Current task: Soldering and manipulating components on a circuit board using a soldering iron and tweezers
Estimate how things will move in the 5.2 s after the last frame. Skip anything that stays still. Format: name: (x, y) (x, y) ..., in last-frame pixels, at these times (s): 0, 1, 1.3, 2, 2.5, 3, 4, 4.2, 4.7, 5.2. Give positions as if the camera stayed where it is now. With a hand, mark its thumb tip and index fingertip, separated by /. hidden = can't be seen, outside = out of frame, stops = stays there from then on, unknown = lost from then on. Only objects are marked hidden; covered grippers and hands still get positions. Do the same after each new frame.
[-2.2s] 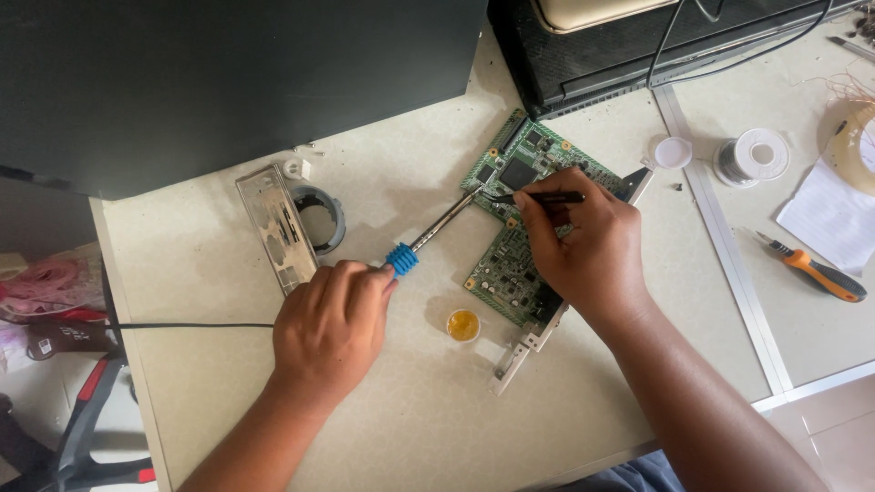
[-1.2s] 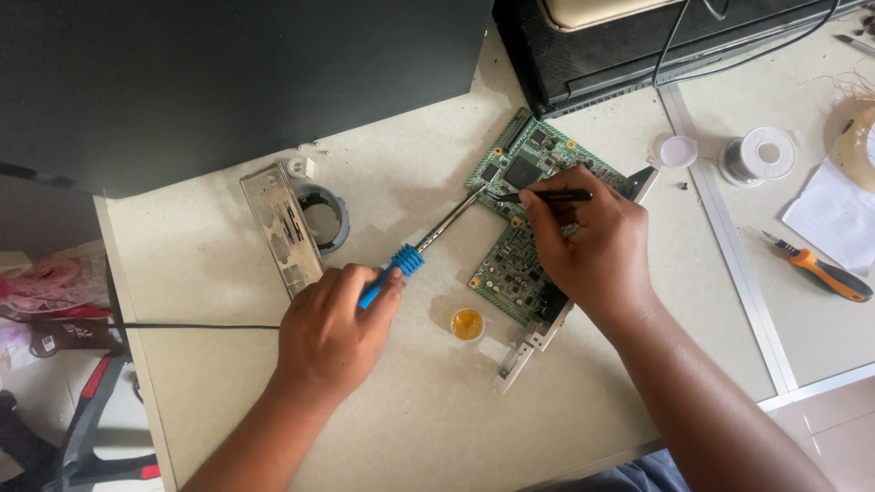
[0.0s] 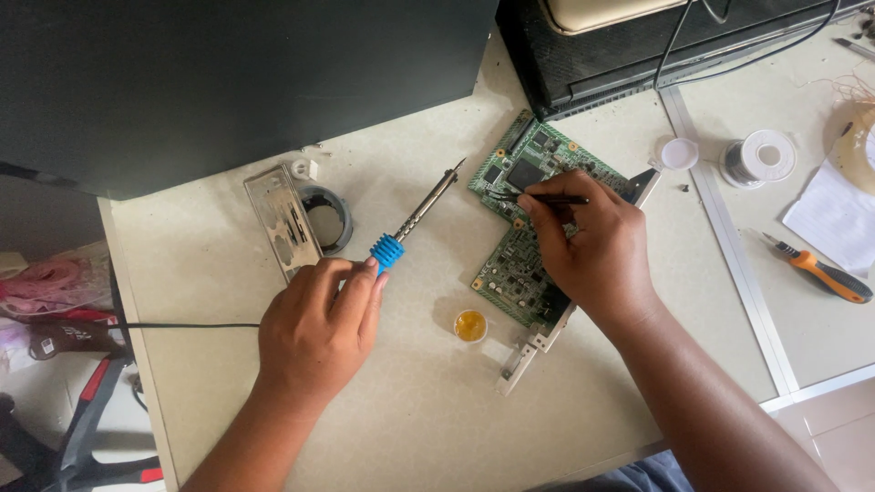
blue-handled soldering iron: (387, 251) (394, 256) (390, 252) (382, 255) (384, 269) (366, 288) (341, 270) (397, 272) (412, 304) (409, 293)
black curved tweezers: (541, 198) (546, 191) (565, 215) (616, 283) (682, 247) (772, 276) (753, 283) stops
solder wire spool with yellow label: (759, 160) (759, 160) (759, 160) (759, 160) (759, 160) (759, 160) (649, 319) (521, 364) (490, 408) (491, 407)
left hand: (376, 274)/(372, 268) (383, 274)/(376, 274) (379, 271)/(371, 265) (367, 277)/(357, 260) (362, 287)/(357, 272) (345, 321)/(328, 294) (319, 343)/(357, 329) (415, 361)/(429, 331) (430, 397)/(429, 388) (432, 391)/(425, 387)
right hand: (524, 195)/(531, 190) (531, 195)/(536, 194) (573, 234)/(579, 221) (584, 337)/(585, 309) (647, 296)/(647, 269) (781, 304)/(781, 280) (643, 371)/(661, 291) (498, 405)/(519, 342) (467, 444)/(484, 380) (474, 425)/(463, 378)

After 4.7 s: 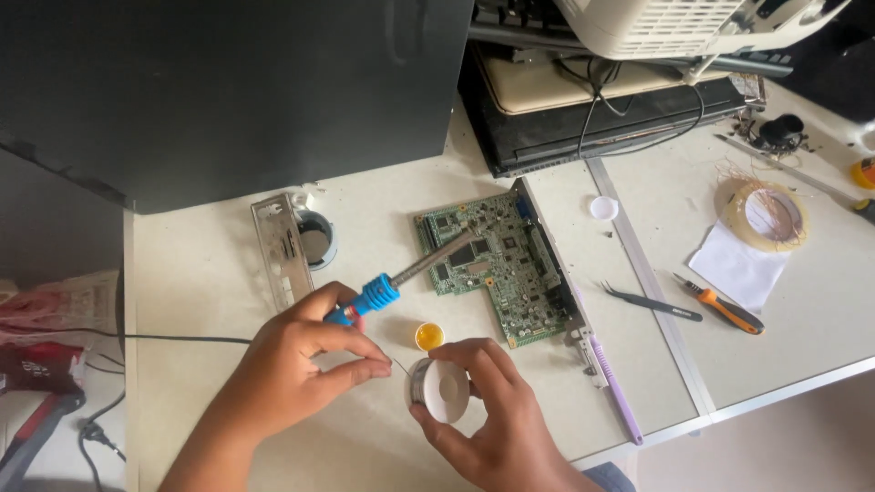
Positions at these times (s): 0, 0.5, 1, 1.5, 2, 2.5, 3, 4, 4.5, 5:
blue-handled soldering iron: (380, 292) (378, 281) (374, 274) (369, 268) (374, 271) (381, 275) (378, 272) (383, 274) (378, 271) (394, 277)
solder wire spool with yellow label: (439, 390) (438, 380) (451, 392) (453, 388) (474, 381) (474, 386) (471, 380) (493, 396) (483, 405) (499, 406)
left hand: (388, 371)/(388, 364) (390, 362)/(384, 358) (386, 355)/(384, 351) (387, 347)/(383, 342) (389, 353)/(385, 346) (398, 357)/(391, 350) (394, 356)/(389, 346) (399, 355)/(397, 345) (394, 350)/(392, 343) (405, 351)/(412, 340)
right hand: (415, 410)/(432, 354) (420, 382)/(414, 343) (423, 410)/(424, 370) (433, 406)/(448, 357) (462, 394)/(483, 376) (482, 403)/(507, 399) (434, 453)/(487, 375) (460, 423)/(471, 360) (462, 436)/(465, 372) (481, 410)/(503, 374)

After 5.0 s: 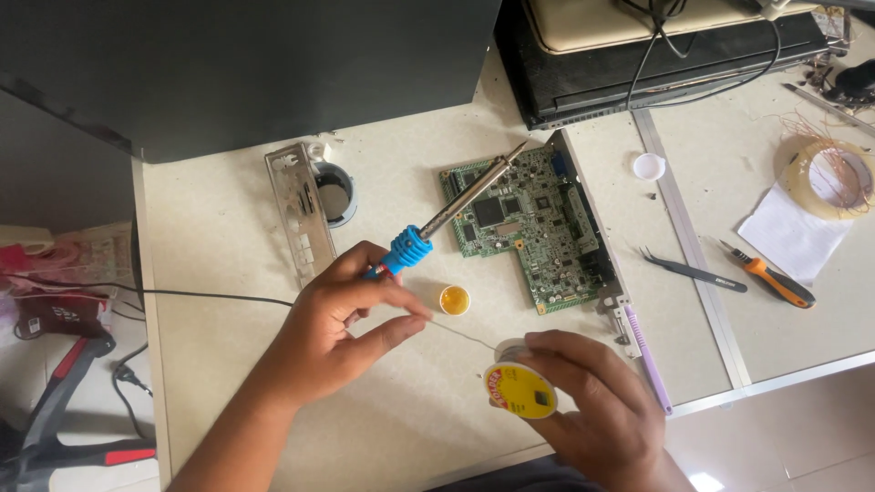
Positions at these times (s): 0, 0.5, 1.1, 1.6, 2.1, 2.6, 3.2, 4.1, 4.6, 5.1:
blue-handled soldering iron: (410, 246) (394, 266) (377, 260) (370, 255) (378, 261) stops
solder wire spool with yellow label: (520, 384) (602, 344) (532, 323) (537, 330) (528, 320) (522, 321) stops
left hand: (422, 327)/(430, 316) (374, 285)/(363, 268) (350, 269)/(344, 263) (341, 269)/(347, 263) (344, 275)/(355, 265) (333, 276)/(356, 259) stops
right hand: (502, 390)/(528, 354) (567, 348)/(619, 324) (522, 321)/(548, 304) (513, 326)/(551, 312) (509, 318)/(546, 303) (512, 319)/(538, 300) (507, 318)/(533, 300) stops

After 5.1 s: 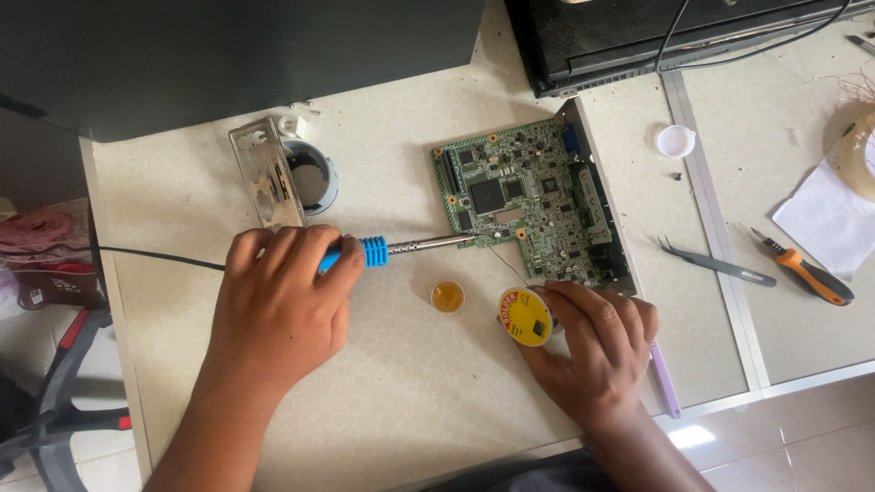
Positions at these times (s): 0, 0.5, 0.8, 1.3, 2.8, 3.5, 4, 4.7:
solder wire spool with yellow label: (526, 316) (524, 315) (524, 314) (522, 316) (522, 316) (526, 317) (746, 275) (676, 183)
left hand: (322, 266)/(346, 251) (323, 264)/(345, 252) (331, 263)/(347, 251) (331, 262)/(348, 252) (328, 269)/(349, 254) (329, 270)/(347, 253) (333, 261)/(335, 251) (329, 270)/(323, 254)
right hand: (513, 311)/(543, 295) (512, 310)/(541, 294) (514, 310)/(540, 291) (504, 313)/(538, 293) (510, 309)/(537, 293) (515, 312)/(545, 296) (678, 271)/(781, 257) (654, 225)/(697, 149)

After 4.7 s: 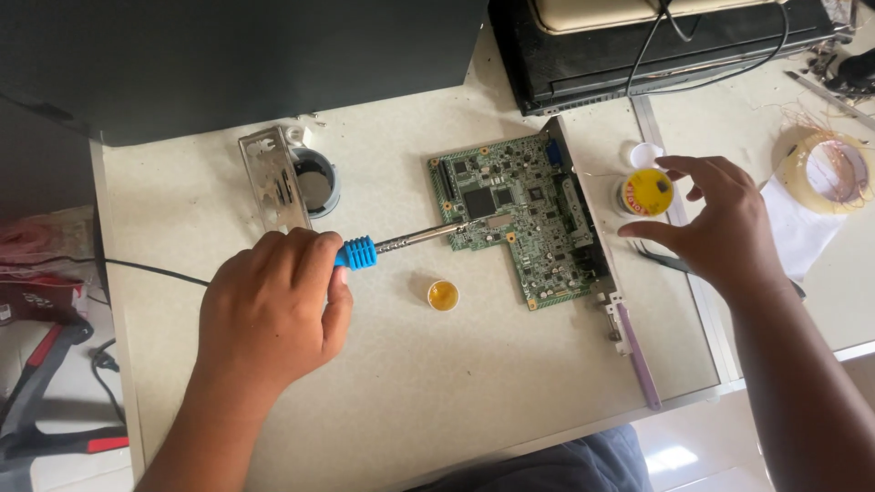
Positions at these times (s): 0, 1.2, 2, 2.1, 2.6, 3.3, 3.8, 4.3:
green circuit board with metal bracket: (517, 212) (512, 199) (509, 193) stops
left hand: (333, 270)/(327, 255) (338, 262)/(333, 250) (345, 277)/(343, 271) (348, 275)/(343, 274) (360, 268)/(355, 278) (361, 272)/(357, 277) (360, 269)/(357, 278) (353, 274)/(358, 274)
right hand: (628, 236)/(663, 168) (534, 318)/(545, 294) (517, 317)/(528, 289) stops

